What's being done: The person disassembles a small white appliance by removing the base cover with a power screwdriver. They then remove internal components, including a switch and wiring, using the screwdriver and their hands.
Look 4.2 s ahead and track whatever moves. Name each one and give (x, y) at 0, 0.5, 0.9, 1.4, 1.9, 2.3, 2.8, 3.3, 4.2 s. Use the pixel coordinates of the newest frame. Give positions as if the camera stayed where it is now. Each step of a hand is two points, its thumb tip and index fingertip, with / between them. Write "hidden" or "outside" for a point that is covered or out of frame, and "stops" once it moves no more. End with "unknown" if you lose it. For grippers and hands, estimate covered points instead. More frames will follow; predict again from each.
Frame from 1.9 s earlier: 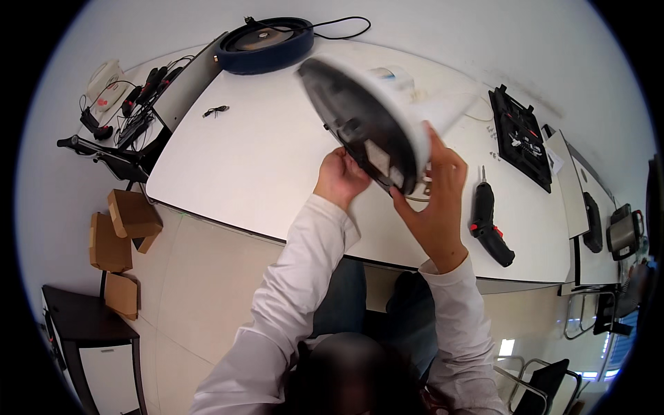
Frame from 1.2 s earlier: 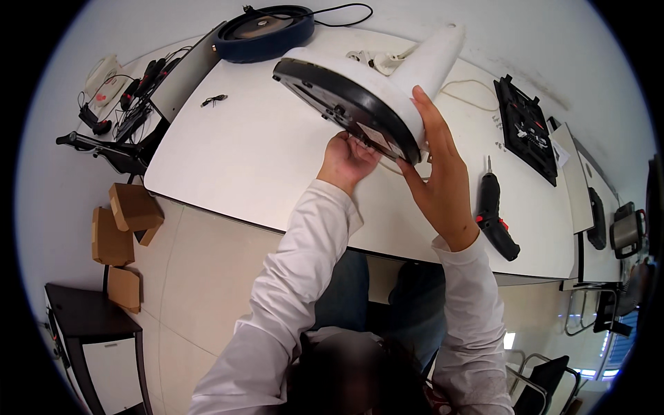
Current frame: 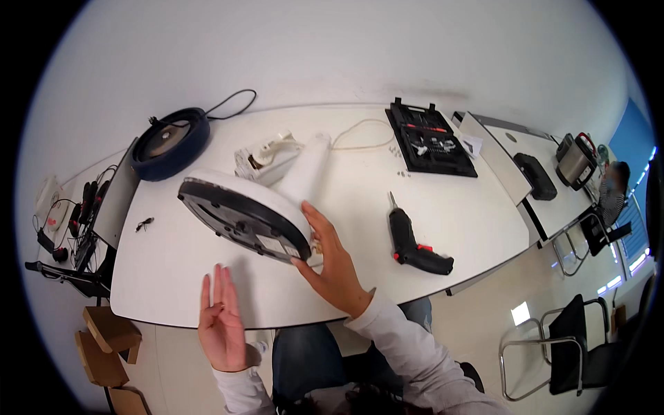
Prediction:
white plastic fan base housing: (272, 195) (264, 219) (274, 211) (280, 221) (280, 221) (280, 221) (285, 226) (279, 233) (307, 199)
black base cover: (244, 220) (214, 280) stops
cream electrical cord: hidden hidden (305, 288) (305, 288) (305, 288) (305, 288) (296, 298) (288, 308) (254, 303)
small silver screw: hidden (333, 285) (345, 298) (359, 311) (371, 322) hidden hidden hidden hidden
left hand: (221, 307)/(208, 272) (328, 283)/(346, 244) (335, 289)/(363, 268) (345, 310)/(365, 288) (367, 315)/(373, 285) (325, 315)/(351, 290) (281, 305)/(318, 281) (298, 303)/(310, 294) (266, 278)/(259, 254)
right hand: (297, 261)/(304, 213) (336, 281)/(325, 254) (329, 276)/(321, 258) (375, 318)/(373, 305) (374, 330)/(378, 318) (416, 167)/(419, 159) (406, 158)/(408, 156) (361, 188)/(358, 163) (296, 189)/(298, 169)

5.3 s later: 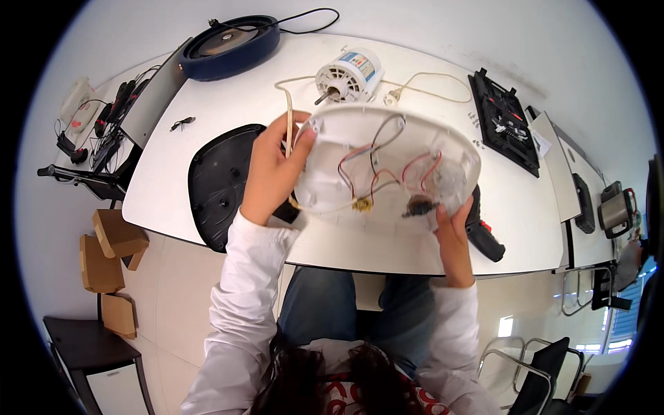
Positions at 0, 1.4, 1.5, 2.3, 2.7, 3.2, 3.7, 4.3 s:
white plastic fan base housing: (384, 166) (381, 151) (381, 151) (381, 151) (378, 152) (386, 162) stops
black and red power screwdriver: (479, 230) (474, 212) (474, 212) (429, 264) (416, 251) (427, 263) stops
cream electrical cord: (289, 145) (350, 52) (348, 49) (291, 192) (271, 198) (287, 208) (292, 208) (293, 210)
left hand: (314, 133)/(311, 125) (341, 44)/(337, 40) (333, 50)/(329, 45) (329, 191)/(315, 148) (298, 182)/(278, 156) (328, 182)/(298, 160) (332, 184)/(308, 160) (334, 188)/(309, 167)
right hand: (440, 205)/(454, 184) (480, 245)/(487, 218) (480, 244)/(487, 219) (405, 319)/(422, 285) (390, 311)/(410, 273) (399, 320)/(418, 281) (396, 327)/(414, 293) (398, 326)/(415, 285)

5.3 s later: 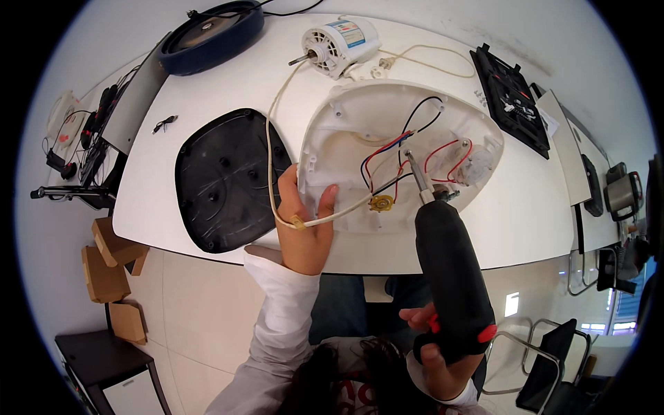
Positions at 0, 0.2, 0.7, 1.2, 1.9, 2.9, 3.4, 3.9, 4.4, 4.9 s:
black and red power screwdriver: (452, 272) (450, 273) (451, 272) (453, 272) (510, 249) (535, 235) (531, 241) (552, 239) (536, 224) (539, 215)
cream electrical cord: (297, 223) (296, 222) (296, 224) (296, 225) (317, 230) (331, 232) (328, 232) (311, 232) (305, 236) (308, 238)
left hand: (330, 187)/(305, 162) (330, 189)/(304, 164) (328, 191)/(303, 167) (328, 191)/(304, 167) (340, 195)/(318, 168) (351, 194)/(326, 166) (347, 194)/(322, 167) (338, 192)/(311, 167) (337, 197)/(307, 172) (340, 199)/(313, 175)
right hand: (419, 347)/(440, 296) (415, 347)/(438, 300) (415, 348)/(439, 300) (415, 346)/(439, 307) (517, 314)/(505, 270) (542, 302)/(532, 249) (538, 315)/(531, 257) (557, 301)/(543, 256) (541, 280)/(529, 241) (548, 269)/(529, 242)

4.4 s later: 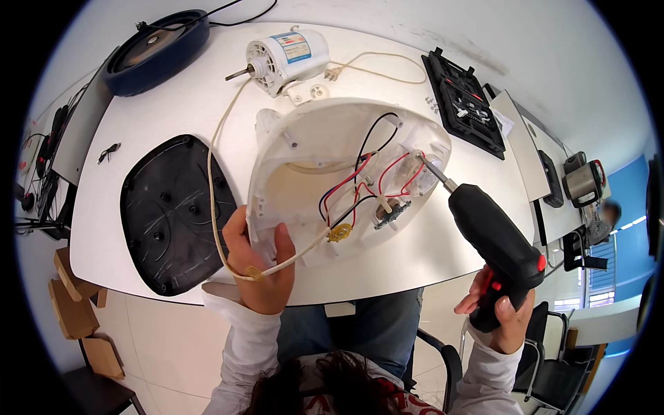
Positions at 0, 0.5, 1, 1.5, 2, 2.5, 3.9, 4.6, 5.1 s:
white plastic fan base housing: (344, 178) (345, 180) (345, 179) (345, 179) (343, 177) (333, 179) (325, 183) (329, 183) (330, 185)
black and red power screwdriver: (496, 239) (499, 230) (500, 230) (501, 231) (509, 241) (507, 260) (482, 279) (474, 265) (473, 268)
cream electrical cord: (254, 274) (257, 275) (259, 277) (258, 276) (256, 275) (233, 275) (215, 277) (220, 278) (222, 278)
left hand: (282, 228)/(248, 206) (286, 230)/(255, 209) (288, 232)/(254, 210) (287, 230)/(255, 209) (284, 228)/(249, 206) (265, 220)/(235, 205) (244, 216)/(220, 202) (249, 216)/(228, 202) (247, 214)/(231, 204)
right hand: (505, 298)/(489, 253) (512, 287)/(490, 255) (515, 285)/(491, 256) (513, 291)/(492, 255) (527, 303)/(506, 256) (513, 317)/(496, 272) (492, 338)/(473, 285) (465, 334)/(467, 281) (475, 334)/(468, 277)

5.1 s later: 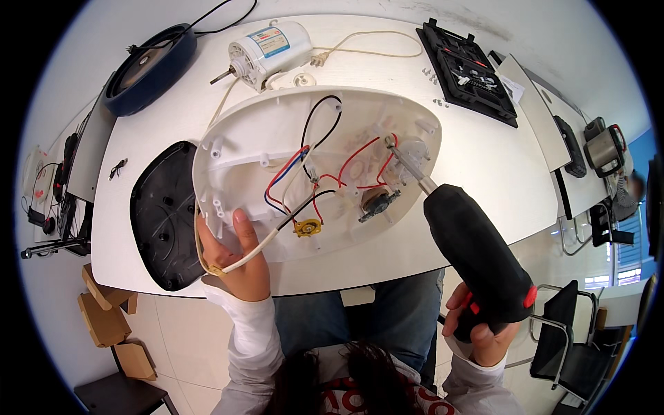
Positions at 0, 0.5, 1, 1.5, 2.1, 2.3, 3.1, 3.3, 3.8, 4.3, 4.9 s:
white plastic fan base housing: (315, 170) (314, 170) (316, 147) (311, 146) (312, 146) (314, 147) (314, 148) (313, 148) (313, 149) (315, 150) (323, 153)
black and red power screwdriver: (478, 251) (497, 254) (503, 244) (498, 236) (495, 236) (491, 236) (495, 232) (495, 234) (497, 236) (490, 243) (531, 172)
cream electrical cord: (215, 271) (214, 271) (209, 250) (205, 252) (208, 254) (209, 253) (211, 256) (211, 257) (214, 257) (216, 257) (228, 256)
left hand: (234, 208)/(220, 200) (234, 210)/(212, 197) (229, 181)/(208, 167) (225, 176)/(205, 164) (226, 178)/(209, 166) (228, 179)/(211, 167) (229, 180)/(210, 170) (230, 181)/(210, 170) (230, 181)/(210, 170) (230, 181)/(211, 168) (240, 183)/(222, 170)
right hand: (477, 330)/(476, 261) (502, 329)/(490, 266) (512, 308)/(496, 261) (511, 301)/(492, 254) (501, 301)/(490, 252) (492, 302)/(485, 255) (508, 291)/(489, 254) (506, 294)/(490, 255) (496, 303)/(493, 252) (476, 310)/(487, 266) (460, 235)/(501, 188)

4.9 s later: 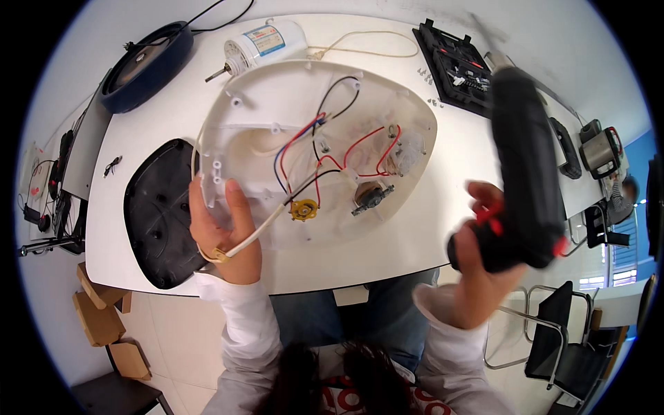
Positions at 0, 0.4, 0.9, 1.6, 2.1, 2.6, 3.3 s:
black and red power screwdriver: (524, 171) (483, 168) (448, 191) (454, 204) stops
cream electrical cord: (220, 254) (229, 251) (230, 250) (236, 251) (236, 251) (237, 252) (222, 260)
small silver screw: (392, 131) (392, 131) (392, 131) (392, 131) (407, 134) hidden hidden
small silver screw: (325, 146) (325, 146) (325, 146) (325, 146) (325, 146) (350, 146) hidden
left hand: (232, 181)/(215, 168) (239, 179)/(224, 160) (239, 177)/(226, 163) (244, 177)/(229, 161) unknown
right hand: (452, 234)/(494, 187) (459, 208)/(481, 187) (443, 224)/(464, 199) (399, 146)/(417, 137) (407, 149)/(421, 141) (352, 167)/(350, 139) (490, 142)/(489, 139)

